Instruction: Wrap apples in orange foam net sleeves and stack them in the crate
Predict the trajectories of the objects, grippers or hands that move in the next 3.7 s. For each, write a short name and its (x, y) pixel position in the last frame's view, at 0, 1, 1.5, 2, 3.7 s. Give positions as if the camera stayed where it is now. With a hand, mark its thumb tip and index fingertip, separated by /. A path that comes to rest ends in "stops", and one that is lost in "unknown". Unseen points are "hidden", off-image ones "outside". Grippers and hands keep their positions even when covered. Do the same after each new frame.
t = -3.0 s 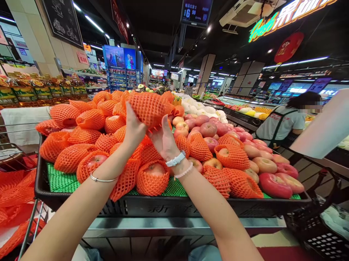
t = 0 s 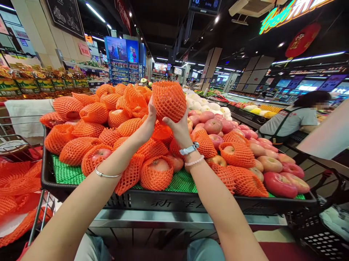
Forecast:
orange foam net sleeve: hidden (135, 100) (133, 100) (134, 101) (154, 99)
left hand: (151, 105)/(167, 92) (140, 104)/(137, 93) (138, 103)/(135, 92) (140, 105)/(136, 96) (139, 99)/(149, 98)

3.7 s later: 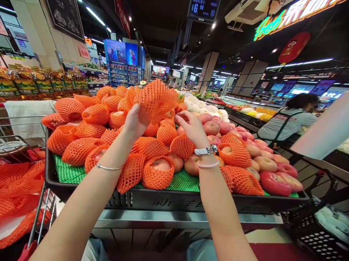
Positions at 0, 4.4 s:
orange foam net sleeve: (155, 102) (169, 123)
left hand: (142, 101)/(151, 100) (174, 134)/(175, 128)
right hand: (174, 116)/(174, 119) (181, 118)/(178, 116)

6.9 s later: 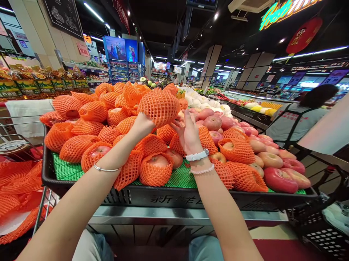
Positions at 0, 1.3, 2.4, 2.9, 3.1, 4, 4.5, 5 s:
orange foam net sleeve: (159, 107) (172, 114) (157, 105) (179, 111) (195, 108) (170, 111) (163, 108) (154, 122)
left hand: (169, 117)/(165, 111) (181, 130)/(172, 117) (156, 120)/(157, 121) (175, 136)/(172, 132) (167, 109)/(169, 113) (176, 118)/(166, 106) (166, 118)/(157, 100) (156, 135)/(154, 113)
right hand: (186, 108)/(180, 113) (196, 107)/(193, 111) (185, 110)/(163, 111) (190, 109)/(180, 104) (203, 109)/(198, 103) (183, 111)/(179, 103) unknown

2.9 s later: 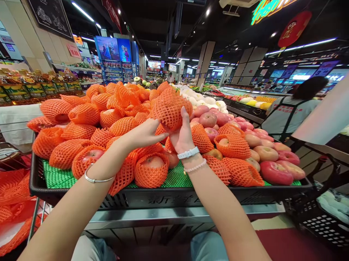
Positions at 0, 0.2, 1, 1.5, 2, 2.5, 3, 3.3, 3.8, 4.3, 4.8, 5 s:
orange foam net sleeve: (170, 109) (187, 106) (161, 110) (153, 108) (146, 122) (143, 126) stops
orange foam net sleeve: hidden hidden hidden hidden hidden hidden hidden (123, 101) (124, 77) (167, 112) (164, 113) (165, 111)
left hand: (168, 136)/(165, 132) (158, 109)/(161, 113) (167, 117)/(157, 105) (158, 118)/(148, 99) (150, 135)/(147, 113) (139, 107)/(136, 98) (106, 100)/(109, 99) (121, 102)/(131, 94) (117, 77)/(112, 74) (156, 107)/(147, 109) (150, 104)/(147, 114) (141, 105)/(147, 107)
right hand: (182, 107)/(172, 103) (195, 107)/(191, 100) (175, 109)/(171, 101) unknown

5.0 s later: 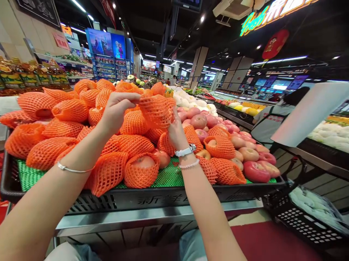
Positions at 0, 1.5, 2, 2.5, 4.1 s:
orange foam net sleeve: (158, 111) (140, 111) (144, 108) (141, 108) (154, 115)
left hand: (134, 104)/(139, 106) (152, 117)/(148, 114) (157, 115)/(151, 106) (154, 114)/(149, 102) (158, 127)/(155, 120)
right hand: (161, 115)/(160, 105) (153, 119)/(148, 104) (185, 114)/(179, 112) (198, 141)/(195, 132) (164, 107)/(156, 107)

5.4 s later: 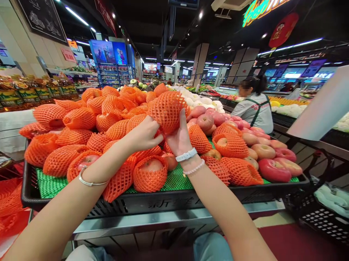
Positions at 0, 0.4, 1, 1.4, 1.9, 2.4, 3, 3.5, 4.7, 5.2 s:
orange foam net sleeve: (167, 111) (165, 113) (169, 123) (164, 126) (164, 126) (165, 129) (166, 132) (165, 132) (179, 170) (181, 174)
red apple: (168, 115) (166, 113) (169, 123) (164, 126) (165, 126) (165, 129) (167, 132) (166, 133) (180, 170) (183, 170)
left hand: (161, 135)/(161, 133) (162, 116)/(155, 90) (174, 137)/(167, 109) (173, 139)/(169, 115) (172, 140)/(164, 111) (173, 126)/(166, 96) (171, 125)/(175, 127) (169, 119)/(178, 122) (169, 158)/(166, 159) (125, 109)/(130, 104)

